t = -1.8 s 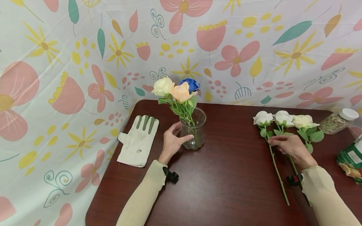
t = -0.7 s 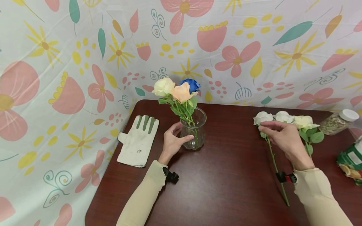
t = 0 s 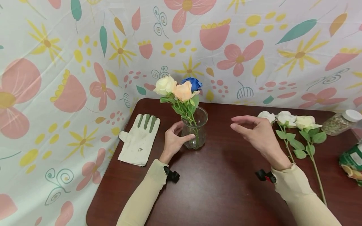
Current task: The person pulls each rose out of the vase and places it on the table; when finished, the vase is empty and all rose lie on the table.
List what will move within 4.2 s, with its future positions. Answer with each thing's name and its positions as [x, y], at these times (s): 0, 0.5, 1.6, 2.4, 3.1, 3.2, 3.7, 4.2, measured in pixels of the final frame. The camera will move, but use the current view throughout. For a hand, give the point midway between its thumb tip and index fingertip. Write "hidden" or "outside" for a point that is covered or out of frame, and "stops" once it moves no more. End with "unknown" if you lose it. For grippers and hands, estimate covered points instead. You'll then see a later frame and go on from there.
peach rose: [184, 95] [184, 95] [184, 95] [183, 95] [189, 89] [190, 88] [199, 82] [210, 75]
right hand: [237, 123] [218, 117] [196, 112] [196, 113] [200, 107] [201, 106] [206, 102] [213, 97]

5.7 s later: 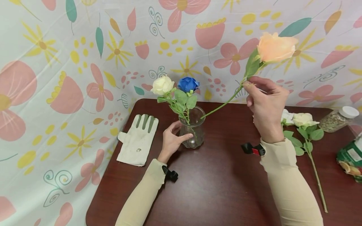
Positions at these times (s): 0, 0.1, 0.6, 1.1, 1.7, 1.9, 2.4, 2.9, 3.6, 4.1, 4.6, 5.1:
peach rose: [267, 56] [272, 55] [291, 58] [285, 71] [272, 86] [267, 90] [258, 102] [252, 109] [249, 118] [249, 120] [246, 121] [246, 121]
right hand: [251, 81] [255, 80] [271, 83] [273, 93] [269, 105] [266, 109] [262, 118] [259, 125] [259, 133] [260, 136] [260, 134] [259, 128]

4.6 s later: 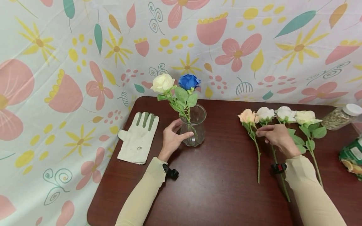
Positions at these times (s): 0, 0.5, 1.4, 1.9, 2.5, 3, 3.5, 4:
blue rose: [189, 84] [189, 84] [189, 84] [189, 84] [186, 85] [188, 84] [194, 80] [202, 74]
right hand: [262, 132] [261, 126] [228, 111] [206, 101] [196, 98] [194, 98] [198, 95] [203, 89]

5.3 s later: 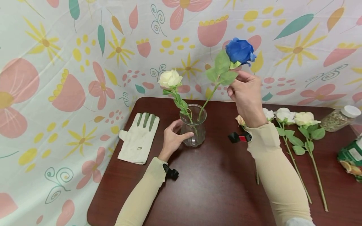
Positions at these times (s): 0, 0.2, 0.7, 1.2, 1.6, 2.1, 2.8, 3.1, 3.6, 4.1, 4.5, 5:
blue rose: [238, 57] [245, 56] [265, 51] [293, 49] [297, 53] [282, 70] [255, 91] [249, 98] [243, 105] [239, 109] [238, 110] [236, 112]
right hand: [230, 73] [236, 72] [251, 69] [270, 62] [276, 72] [267, 82] [249, 102] [245, 109] [238, 116] [239, 121] [238, 123] [238, 125]

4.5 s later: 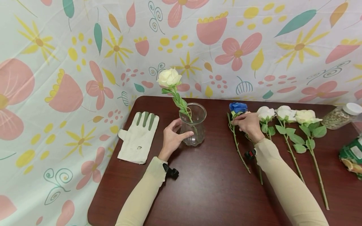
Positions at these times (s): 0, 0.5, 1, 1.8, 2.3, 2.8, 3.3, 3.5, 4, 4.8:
cream white rose: [170, 81] [170, 81] [170, 81] [170, 81] [170, 81] [170, 81] [170, 81] [169, 81] [170, 80] [187, 71]
right hand: [238, 122] [238, 124] [239, 125] [239, 113] [226, 104] [200, 105] [189, 103] [187, 101] [186, 101] [197, 95]

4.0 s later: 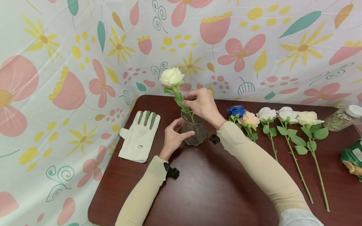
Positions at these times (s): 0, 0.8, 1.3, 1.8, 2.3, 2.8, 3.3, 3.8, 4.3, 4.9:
cream white rose: [172, 80] [189, 71] [200, 67] [215, 63] [230, 58] [248, 53] [268, 45] [297, 38] [313, 37] [265, 63]
right hand: [188, 100] [199, 94] [205, 92] [214, 89] [224, 85] [235, 79] [250, 73] [270, 68] [282, 68] [259, 89]

